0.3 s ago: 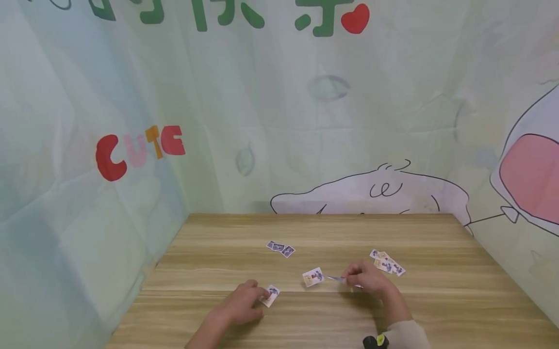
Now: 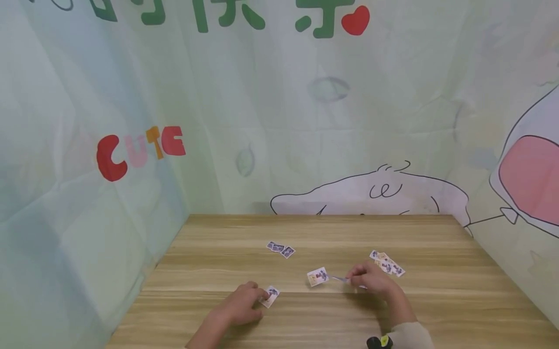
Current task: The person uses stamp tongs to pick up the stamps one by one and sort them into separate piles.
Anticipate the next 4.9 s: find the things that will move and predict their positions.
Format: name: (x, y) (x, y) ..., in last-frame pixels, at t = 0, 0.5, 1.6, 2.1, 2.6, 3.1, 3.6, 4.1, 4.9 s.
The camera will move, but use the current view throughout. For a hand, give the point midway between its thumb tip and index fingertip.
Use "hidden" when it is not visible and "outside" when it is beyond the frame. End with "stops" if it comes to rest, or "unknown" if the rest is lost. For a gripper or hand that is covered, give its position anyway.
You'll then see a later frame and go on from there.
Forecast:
metal stamp tongs: (345, 280) (358, 277) (393, 275) (405, 277) (411, 281) (415, 283) (416, 283) stops
peach and purple postage stamp: (317, 276) (330, 274) (362, 265) (375, 264) (384, 267) (387, 269) (390, 271) stops
right hand: (338, 278) (350, 276) (382, 274) (395, 274) (402, 279) (406, 282) stops

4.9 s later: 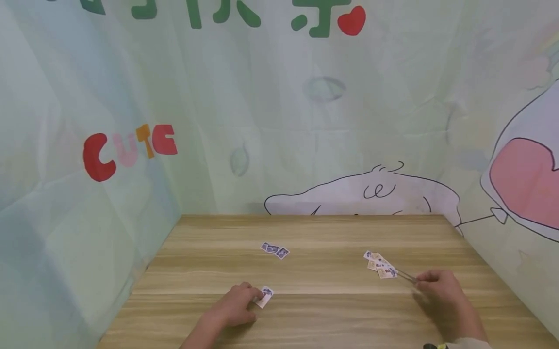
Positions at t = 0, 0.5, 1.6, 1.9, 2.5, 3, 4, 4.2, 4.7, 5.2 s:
metal stamp tongs: (412, 280) (395, 282) (360, 279) (351, 279) (333, 281) (324, 283) (305, 286) (301, 286) (293, 287) (290, 288)
right hand: (403, 282) (387, 284) (355, 279) (345, 279) (329, 280) (319, 282) (300, 285) (296, 284) (289, 285) (285, 287)

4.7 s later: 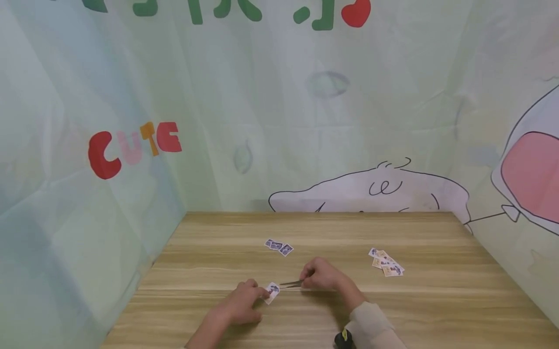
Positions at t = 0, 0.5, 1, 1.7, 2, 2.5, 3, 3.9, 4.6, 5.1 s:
metal stamp tongs: (296, 284) (293, 285) (293, 286) (298, 282) (301, 283) (318, 282) (335, 280) (367, 277) (396, 269) (412, 273)
peach and purple postage stamp: (272, 293) (272, 293) (271, 292) (275, 284) (279, 285) (293, 282) (309, 276) (341, 269) (370, 262) (386, 261)
left hand: (254, 304) (254, 305) (255, 305) (256, 300) (260, 296) (273, 293) (284, 292) (303, 290) (316, 288) (325, 289)
right hand: (292, 282) (288, 284) (288, 284) (293, 279) (298, 281) (313, 282) (328, 279) (359, 277) (388, 272) (405, 275)

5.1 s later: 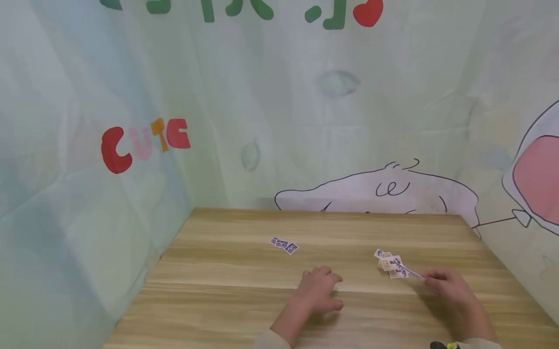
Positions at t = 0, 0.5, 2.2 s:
peach and purple postage stamp: (391, 263) (401, 264) (402, 266)

